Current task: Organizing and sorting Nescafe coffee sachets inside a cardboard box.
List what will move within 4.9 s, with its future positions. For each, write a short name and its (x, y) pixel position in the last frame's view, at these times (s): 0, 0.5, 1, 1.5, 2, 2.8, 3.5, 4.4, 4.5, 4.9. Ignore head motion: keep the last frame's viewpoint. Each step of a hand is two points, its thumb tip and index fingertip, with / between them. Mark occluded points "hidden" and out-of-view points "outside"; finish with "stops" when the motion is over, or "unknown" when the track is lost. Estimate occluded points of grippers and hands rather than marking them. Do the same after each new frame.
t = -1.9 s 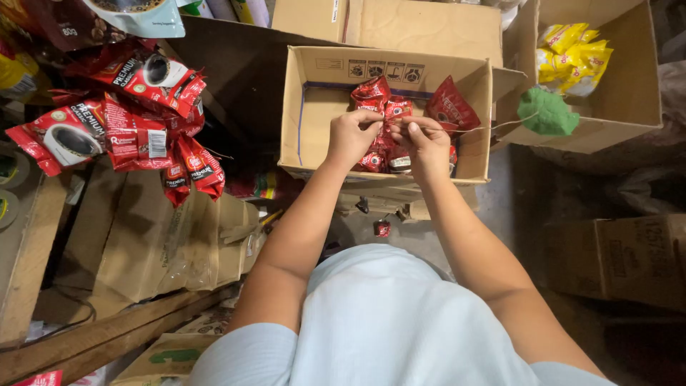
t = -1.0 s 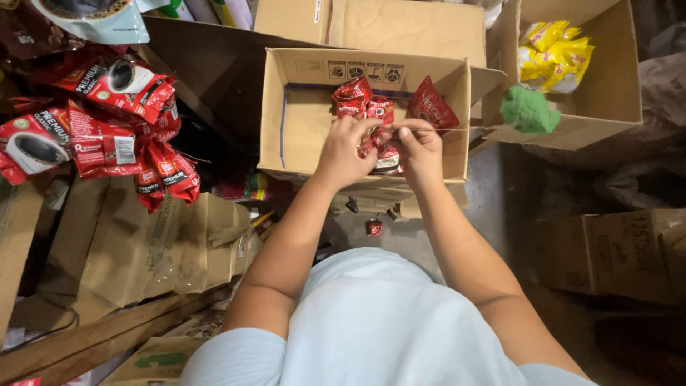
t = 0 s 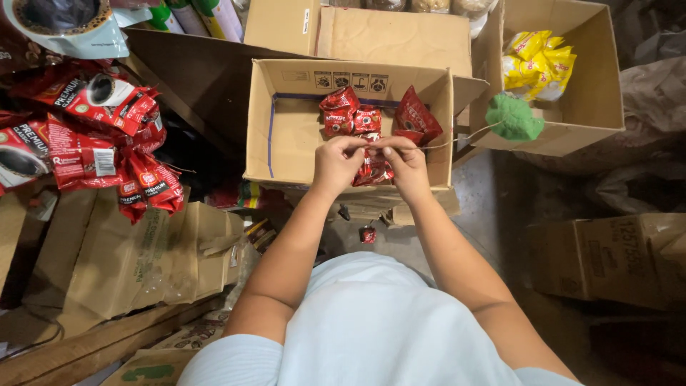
thin wire needle with string: (434, 146) (436, 143) (437, 143) (435, 144) (432, 149) (459, 159) (455, 159) (454, 164) stops
left hand: (362, 149)/(364, 141) (364, 150)/(368, 141) (368, 146)/(369, 143) (364, 149)/(363, 143) (360, 145)/(357, 143) (389, 166)/(384, 144) (357, 169)/(371, 143) (359, 162)/(365, 152) stops
right hand: (385, 148)/(378, 145) (389, 145)/(383, 143) (393, 145)/(387, 142) (390, 148)/(385, 145) (389, 154)/(383, 150) (430, 168)/(425, 166) (421, 175)/(418, 173) (414, 172)/(410, 170) stops

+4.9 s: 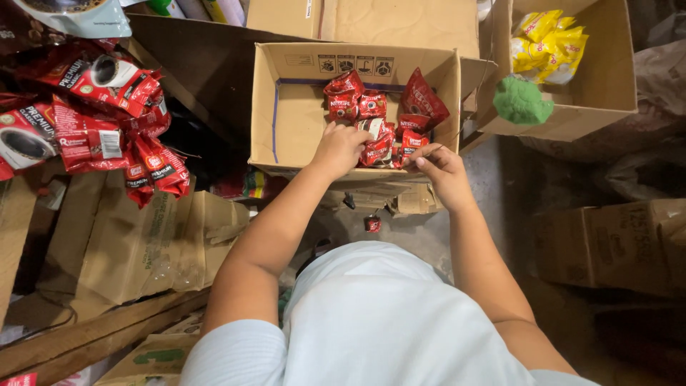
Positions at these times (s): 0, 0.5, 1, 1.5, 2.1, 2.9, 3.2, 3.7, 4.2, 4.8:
thin wire needle with string: (461, 148) (429, 153) (412, 152) hidden hidden hidden hidden (477, 96) (510, 84) (487, 88)
red Nescafe sachet: (376, 144) (368, 143) (371, 142) (355, 145) (364, 141) (352, 144) (337, 142) (319, 129) (290, 97) (290, 97)
left hand: (360, 149)/(370, 140) (351, 153)/(358, 134) (374, 158)/(375, 102) (454, 125)/(465, 134) (457, 167)/(458, 170) (436, 176)/(440, 172) (419, 185)/(420, 183) (390, 177)/(389, 177) (356, 116)/(337, 87) (343, 106)/(330, 86)
right hand: (417, 159)/(415, 157) (408, 163)/(404, 161) (393, 166)/(389, 163) (434, 139)/(430, 133) (627, 45)/(591, 54) (670, 70)/(645, 52) (558, 101)/(547, 92) (479, 102)/(473, 93) (535, 70)/(529, 61) (491, 89)/(485, 82)

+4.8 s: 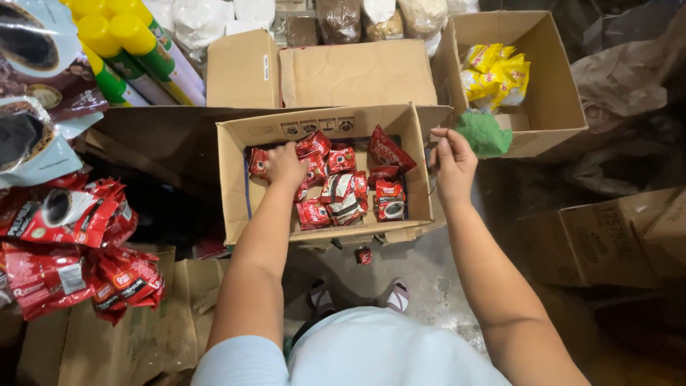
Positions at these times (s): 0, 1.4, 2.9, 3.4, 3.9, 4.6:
thin wire needle with string: (437, 137) (368, 159) (347, 182) (350, 188) (351, 189) (354, 196)
red Nescafe Classic sachet: hidden (339, 177) (342, 212) (344, 220) (342, 221) (345, 232)
left hand: (309, 162)/(292, 145) (328, 170)/(332, 156) (337, 197)/(332, 189) (335, 197)/(334, 195) (337, 199)/(336, 197) (345, 206)/(344, 206)
right hand: (442, 139)/(435, 132) (380, 161)/(369, 159) (350, 196)/(351, 187) (352, 200)/(353, 191) (352, 204)/(353, 191) (360, 210)/(358, 202)

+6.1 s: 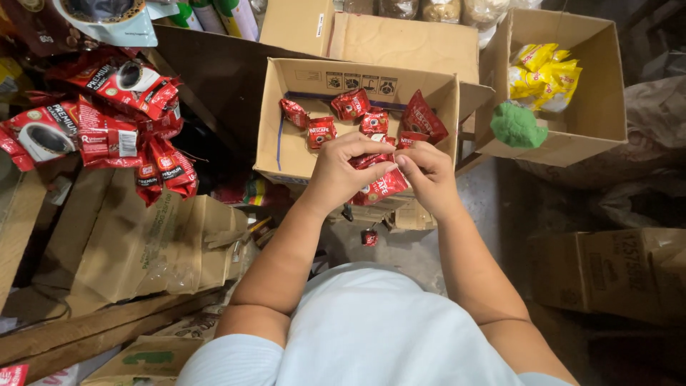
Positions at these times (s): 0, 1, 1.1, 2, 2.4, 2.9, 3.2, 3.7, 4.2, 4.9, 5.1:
thin wire needle with string: (399, 157) (412, 156) (413, 157) (413, 159) (410, 160) (415, 170) (413, 170) (410, 175) (407, 167) (401, 161) (393, 159)
red Nescafe Classic sachet: (382, 180) (394, 182) (395, 183) (397, 186) (394, 188) stops
left hand: (392, 166)/(391, 149) (401, 168)/(408, 152) (402, 170)/(410, 153) (403, 169)/(408, 149) (399, 164)/(401, 158) (399, 169)/(397, 162) stops
right hand: (398, 159)/(395, 157) (413, 161)/(410, 173) (415, 161)/(411, 173) (418, 159)/(413, 167) (420, 158)/(410, 167) (413, 164)/(411, 170) (412, 164)/(411, 169) (407, 165)/(407, 169) (407, 164)/(407, 171) (401, 168)/(399, 148) (396, 167)/(395, 149)

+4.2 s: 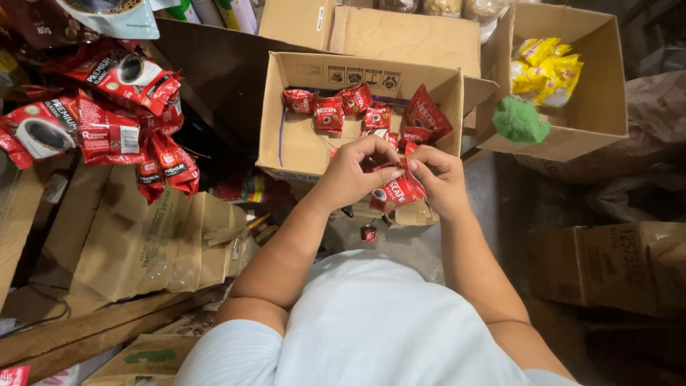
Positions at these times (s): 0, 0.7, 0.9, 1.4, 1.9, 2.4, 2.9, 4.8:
thin wire needle with string: (408, 165) (402, 160) (395, 158) (423, 153) (504, 136) (527, 128) hidden hidden
red Nescafe Classic sachet: (397, 190) (391, 193) (394, 190) (417, 177) (417, 170) (376, 148) (335, 143) (335, 143)
left hand: (399, 173)/(395, 162) (402, 173)/(398, 161) (398, 172)/(396, 158) (417, 167)/(419, 150) (414, 179)/(413, 167) (362, 162)/(362, 154) (309, 135)/(305, 132) (359, 101)/(357, 87)
right hand: (409, 163)/(409, 169) (403, 167)/(401, 146) (398, 166)/(397, 148) (427, 153)/(427, 155) (492, 142)/(495, 141) (532, 130)/(536, 129) (682, 115)/(663, 131) (415, 101)/(411, 95)

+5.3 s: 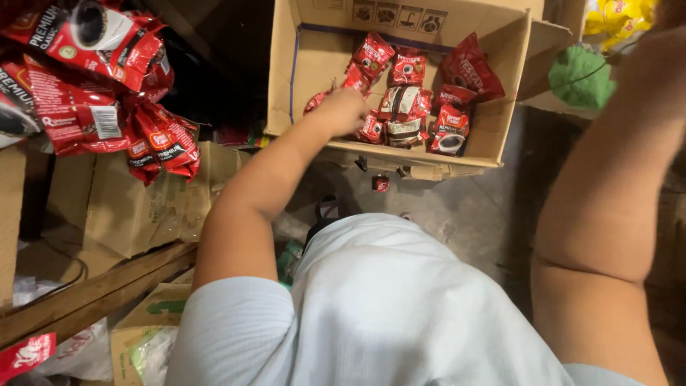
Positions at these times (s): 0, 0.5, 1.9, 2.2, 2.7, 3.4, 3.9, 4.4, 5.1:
thin wire needle with string: hidden (609, 71) (538, 102) (511, 77) (471, 93) (454, 99) (437, 108) (411, 103) (405, 98)
red Nescafe Classic sachet: (319, 103) (334, 53) (325, 121) stops
red Nescafe Classic sachet: (521, 34) (609, 13) (534, 53) (462, 79) (429, 106) (426, 122) (412, 113) (394, 119) (391, 123)
left hand: (362, 125)/(364, 118) (356, 86)/(359, 83) (378, 101)/(377, 94) (444, 83)/(437, 40) (439, 94)/(426, 69) (431, 107)/(418, 101) (407, 87)/(404, 80) (393, 89)/(390, 82) (391, 92)/(388, 85)

